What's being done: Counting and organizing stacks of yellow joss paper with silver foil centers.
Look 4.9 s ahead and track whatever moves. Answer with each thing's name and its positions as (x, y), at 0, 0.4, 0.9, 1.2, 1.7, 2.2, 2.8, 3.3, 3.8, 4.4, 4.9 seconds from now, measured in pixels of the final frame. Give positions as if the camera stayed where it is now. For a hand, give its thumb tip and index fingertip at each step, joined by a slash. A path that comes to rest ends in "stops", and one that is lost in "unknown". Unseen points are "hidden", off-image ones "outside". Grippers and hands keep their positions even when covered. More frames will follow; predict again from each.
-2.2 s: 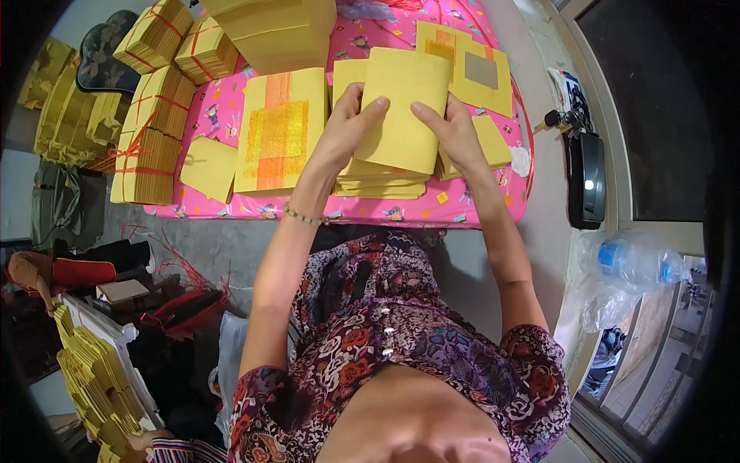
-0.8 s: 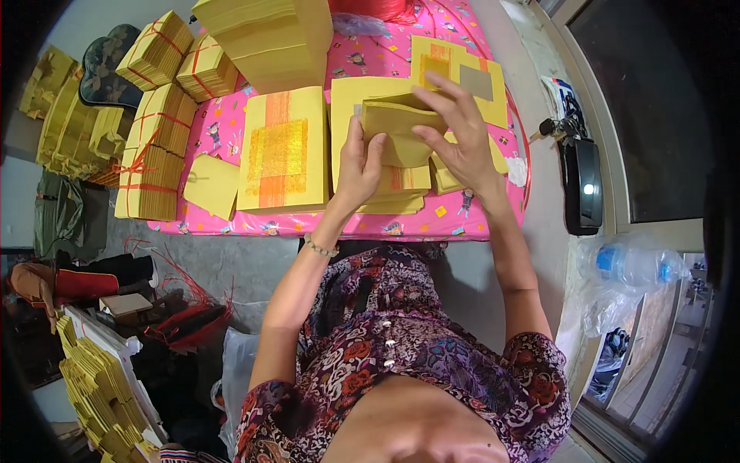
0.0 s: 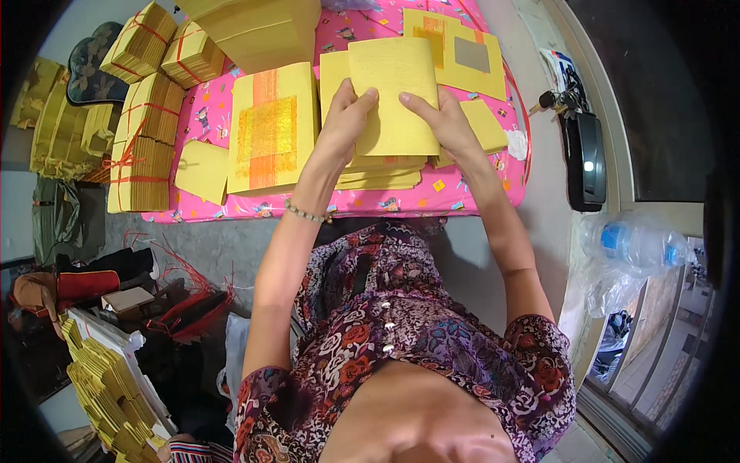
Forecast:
bunch of yellow joss paper sheets: (394, 96) (394, 99) (395, 105) (400, 114) (399, 120) (419, 111) (422, 104) (416, 86) (390, 102) (390, 105) (447, 92)
left hand: (376, 88)/(379, 79) (376, 90)/(378, 81) (380, 104)/(372, 80) (380, 109)/(375, 85) (381, 109)/(380, 87) (402, 98)/(402, 85) (407, 90)/(407, 84) (399, 88)/(396, 71) (369, 110)/(364, 90) (369, 116)/(363, 96) (416, 88)/(411, 70)
right hand: (404, 96)/(400, 83) (404, 100)/(400, 85) (421, 87)/(412, 81) (438, 77)/(429, 76) (439, 99)/(426, 101) (442, 111)/(432, 119) (443, 131)/(437, 135) (444, 140)/(441, 125) (438, 107)/(438, 67) (426, 114)/(431, 63) (477, 79)/(475, 61)

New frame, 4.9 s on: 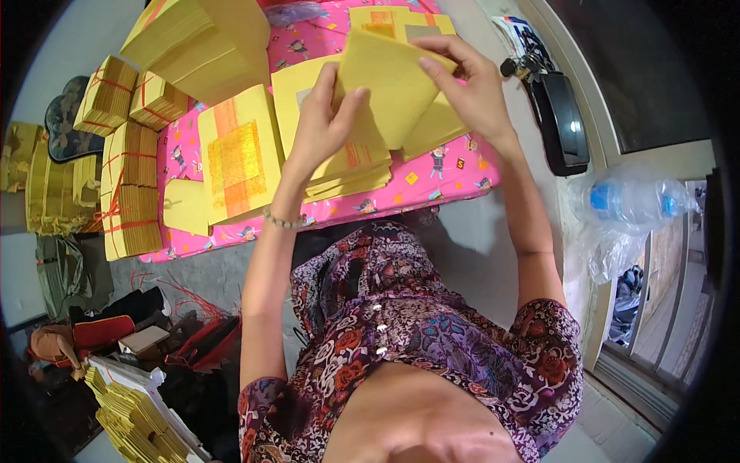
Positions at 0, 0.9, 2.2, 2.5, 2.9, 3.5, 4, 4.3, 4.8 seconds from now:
bunch of yellow joss paper sheets: (391, 86) (428, 117) (432, 119) (428, 118) (422, 124) (427, 108) stops
bunch of yellow joss paper sheets with silver foil: (310, 106) (310, 106) (310, 106) (310, 106) (310, 106) (310, 106) (310, 106) (325, 114) (325, 115)
left hand: (362, 88)/(355, 72) (416, 107)/(406, 89) (419, 111)/(406, 92) (417, 111)/(406, 93) (422, 102)/(413, 80) (348, 177)/(341, 148) (346, 173)/(340, 152) stops
right hand: (421, 65)/(415, 47) (456, 108)/(458, 106) (459, 111)/(462, 105) (446, 110)/(454, 91) (426, 132)/(435, 106) (389, 162)/(384, 140) (381, 154)/(388, 148) (379, 145)/(387, 142) (378, 143)/(387, 138)

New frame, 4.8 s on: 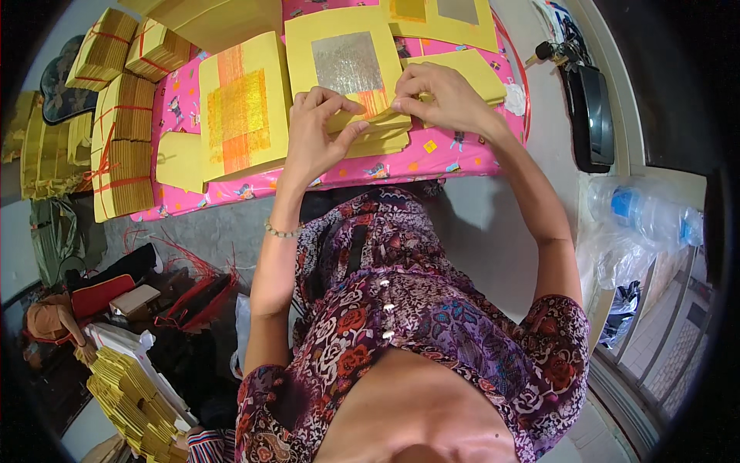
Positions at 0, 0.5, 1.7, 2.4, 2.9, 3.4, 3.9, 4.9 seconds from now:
bunch of yellow joss paper sheets with silver foil: (346, 66) (346, 65) (330, 49) (378, 76) (363, 50) (363, 56) (365, 63) (368, 67)
left hand: (365, 127)/(356, 111) (364, 126)/(356, 111) (264, 95)/(257, 78) (342, 73)/(346, 45) (331, 59)/(306, 42) (337, 54)/(331, 39) (341, 46)/(343, 46) (344, 50)/(347, 50)
right hand: (400, 104)/(409, 100) (400, 103)/(409, 99) (412, 23)/(400, 14) (371, 54)/(354, 37) (407, 68)/(383, 32) (369, 63)/(381, 25) (372, 49)/(370, 37) (371, 54)/(371, 39)

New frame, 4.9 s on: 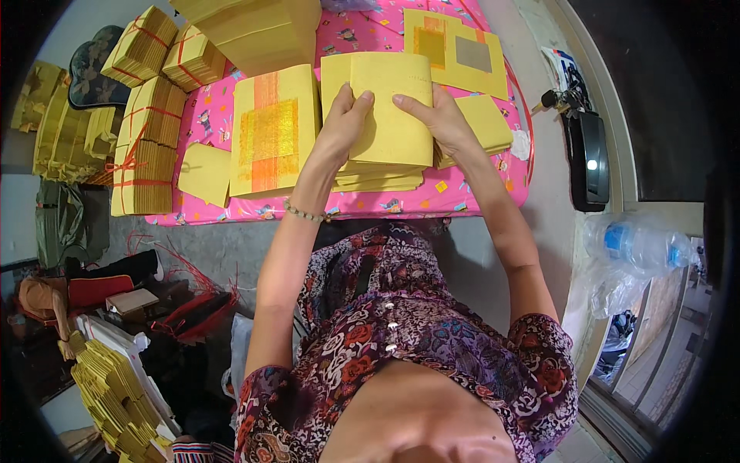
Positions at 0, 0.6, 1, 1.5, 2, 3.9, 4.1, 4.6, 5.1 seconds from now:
bunch of yellow joss paper sheets with silver foil: (391, 109) (394, 102) (394, 103) (394, 119) (390, 110) (481, 120) (479, 122) (477, 131) (478, 132)
left hand: (372, 92)/(374, 91) (377, 103)/(372, 81) (374, 104)/(371, 86) (368, 108)/(365, 89) (364, 95)/(365, 87) (454, 103)/(441, 89) (450, 109)/(442, 90) (446, 113)/(440, 96) (447, 118)/(440, 97)
right hand: (396, 98)/(396, 84) (403, 112)/(414, 79) (415, 100)/(409, 80) (425, 82)/(423, 94) (408, 98)/(404, 106) (493, 124)/(495, 121) (489, 128)/(493, 130) (487, 135)/(490, 135) (491, 137)/(502, 142)

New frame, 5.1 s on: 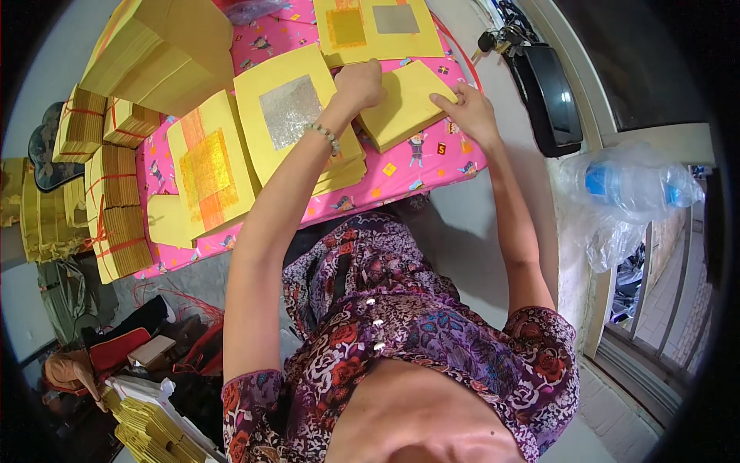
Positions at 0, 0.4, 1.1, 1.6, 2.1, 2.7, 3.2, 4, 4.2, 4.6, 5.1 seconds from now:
bunch of yellow joss paper sheets with silver foil: (408, 102) (408, 102) (390, 108) (376, 99) stops
bunch of yellow joss paper sheets with silver foil: (290, 111) (290, 111) (290, 111) (290, 111) (290, 111) (290, 111) (291, 115) (289, 119) (264, 88) (262, 102) (265, 101)
left hand: (384, 94)/(371, 74) (385, 94)/(372, 75) (383, 88)/(375, 64) (321, 154)/(309, 125) (307, 174)/(297, 152) (305, 173)/(298, 155) (307, 174)/(299, 155) (275, 151)/(277, 129) (233, 153)/(226, 143) (223, 156)/(203, 141) (226, 152)/(203, 135)
right hand: (435, 100)/(451, 102) (434, 101)/(451, 101) (396, 123)/(407, 90) (380, 124)/(384, 84) (360, 157)/(347, 127) (353, 149)/(355, 136) (347, 142)/(355, 137) (305, 111)/(301, 89) (331, 45)/(325, 26) (326, 50)/(313, 47) (336, 45)/(321, 38)

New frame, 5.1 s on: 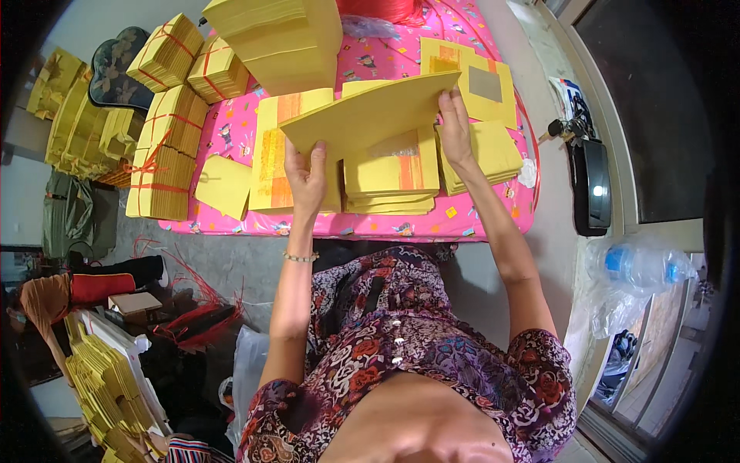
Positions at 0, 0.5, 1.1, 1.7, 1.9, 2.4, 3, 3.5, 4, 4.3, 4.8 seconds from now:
bunch of yellow joss paper sheets with silver foil: (371, 115) (406, 140) (407, 131) (407, 130) (408, 132) (409, 135) (410, 126) (407, 143) (407, 145) (406, 145) (410, 136)
left hand: (321, 143)/(304, 119) (390, 147)/(385, 110) (389, 139)/(378, 112) (396, 125)/(395, 108) (399, 120)/(399, 112) (402, 122)/(401, 114) (396, 128)/(392, 107) (393, 147)/(387, 118) (395, 151)/(388, 122) unknown
right hand: (447, 92)/(434, 81) (402, 113)/(376, 106) (409, 169)/(418, 116) (414, 128)/(415, 106) (417, 125)/(412, 113) (416, 126)/(412, 119) (415, 131)/(418, 109) (423, 149)/(426, 100) (427, 143)/(426, 118) (428, 133)/(430, 121) (428, 132)/(444, 95)

